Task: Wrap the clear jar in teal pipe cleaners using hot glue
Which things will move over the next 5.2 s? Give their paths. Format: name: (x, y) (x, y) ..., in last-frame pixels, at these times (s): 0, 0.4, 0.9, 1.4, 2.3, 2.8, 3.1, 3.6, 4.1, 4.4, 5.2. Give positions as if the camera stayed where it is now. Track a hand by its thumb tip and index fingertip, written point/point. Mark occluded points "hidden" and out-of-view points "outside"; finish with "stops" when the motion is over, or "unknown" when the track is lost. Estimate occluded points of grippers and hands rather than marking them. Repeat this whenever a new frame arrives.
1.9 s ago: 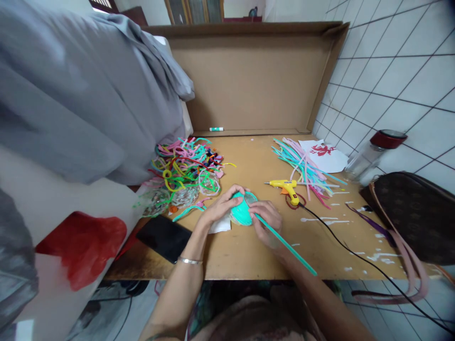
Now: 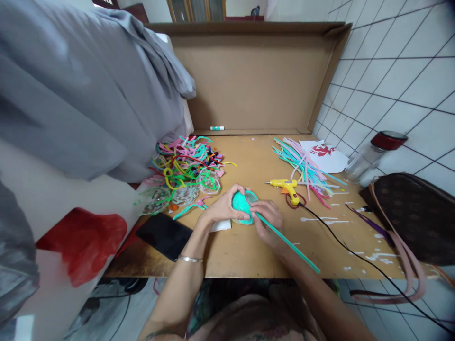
teal pipe cleaner: (286, 241) (281, 243) (279, 246) (280, 246) (280, 246) (280, 244) (281, 242) (280, 242) (280, 240) (280, 241) (260, 243)
left hand: (251, 220)/(244, 196) (250, 217)/(244, 197) (249, 217)/(244, 197) (249, 212)/(244, 197) (252, 218)/(244, 198) (253, 216)/(246, 197) (254, 212)/(246, 196) (254, 212)/(247, 196) (253, 210)/(245, 193) (253, 209)/(246, 193) (257, 216)/(249, 190)
right hand: (254, 213)/(249, 213) (254, 216)/(249, 212) (254, 216)/(248, 212) (254, 215)/(249, 212) (254, 216)/(249, 212) (255, 216)/(250, 211) (256, 213)/(251, 210) (257, 212)/(251, 209) (257, 212)/(251, 208) (256, 212)/(250, 208) (259, 211)/(254, 205)

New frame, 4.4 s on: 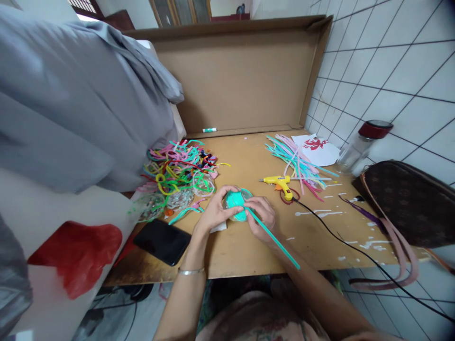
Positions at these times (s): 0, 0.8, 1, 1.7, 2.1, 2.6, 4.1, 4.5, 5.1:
teal pipe cleaner: (272, 237) (254, 241) (259, 233) (219, 213) (209, 207) (207, 200) (204, 208) stops
yellow hot glue gun: (281, 183) (281, 183) (281, 183) (279, 181) (273, 163) (261, 175) (259, 178) stops
left hand: (244, 208)/(238, 193) (251, 215)/(242, 189) (246, 212)/(237, 186) (240, 207)/(226, 194) stops
right hand: (249, 210)/(242, 207) (251, 209)/(246, 204) (268, 196)/(264, 190) (279, 186)/(289, 184) (267, 173)/(277, 170) (263, 183)/(267, 180) stops

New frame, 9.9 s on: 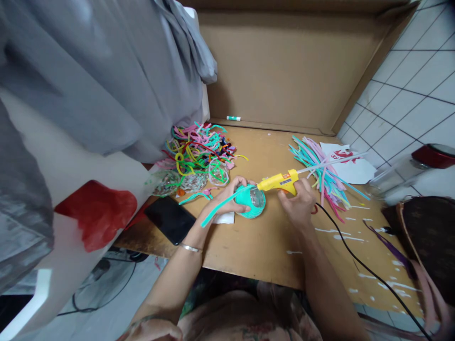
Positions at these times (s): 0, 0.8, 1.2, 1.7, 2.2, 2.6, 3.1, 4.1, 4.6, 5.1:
yellow hot glue gun: (281, 182) (281, 182) (280, 182) (281, 182) (281, 182) (283, 182) (284, 181) (291, 184) (293, 187) (298, 192)
right hand: (284, 190)/(286, 191) (283, 189)/(287, 191) (283, 189)/(286, 192) (283, 189)/(285, 188) (283, 189)/(286, 189) (284, 188)/(288, 190) (285, 188)/(288, 190) (290, 190)/(299, 187) (292, 190)/(301, 188) (234, 205)/(227, 194)

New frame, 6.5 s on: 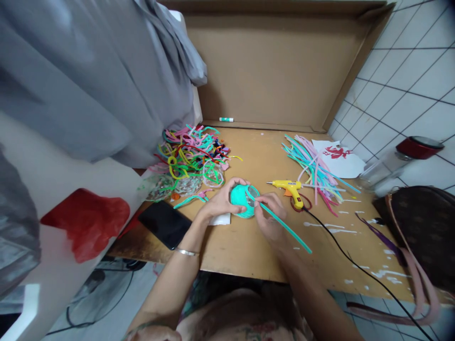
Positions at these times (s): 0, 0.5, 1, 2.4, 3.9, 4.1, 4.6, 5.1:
teal pipe cleaner: (284, 224) (283, 226) (280, 227) (276, 228) (277, 227) (277, 227) (275, 231) (264, 240)
right hand: (259, 202)/(255, 204) (258, 205)/(254, 206) (255, 206)/(251, 208) (252, 207)/(249, 209) (253, 207)/(249, 209) (253, 207)/(250, 208) (251, 206)/(249, 207) (244, 207)/(253, 186)

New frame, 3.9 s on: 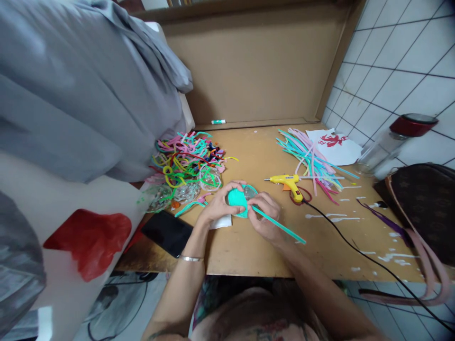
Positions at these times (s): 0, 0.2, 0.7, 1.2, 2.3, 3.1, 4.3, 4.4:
teal pipe cleaner: (277, 224) (277, 223) (275, 227) (266, 237) (267, 237) (266, 235) stops
right hand: (251, 206)/(247, 208) (251, 206)/(248, 208) (249, 206)/(247, 207) (243, 207)/(249, 185) (237, 206)/(242, 187) (240, 204)/(246, 183) (245, 200)/(246, 186) (245, 200)/(246, 186)

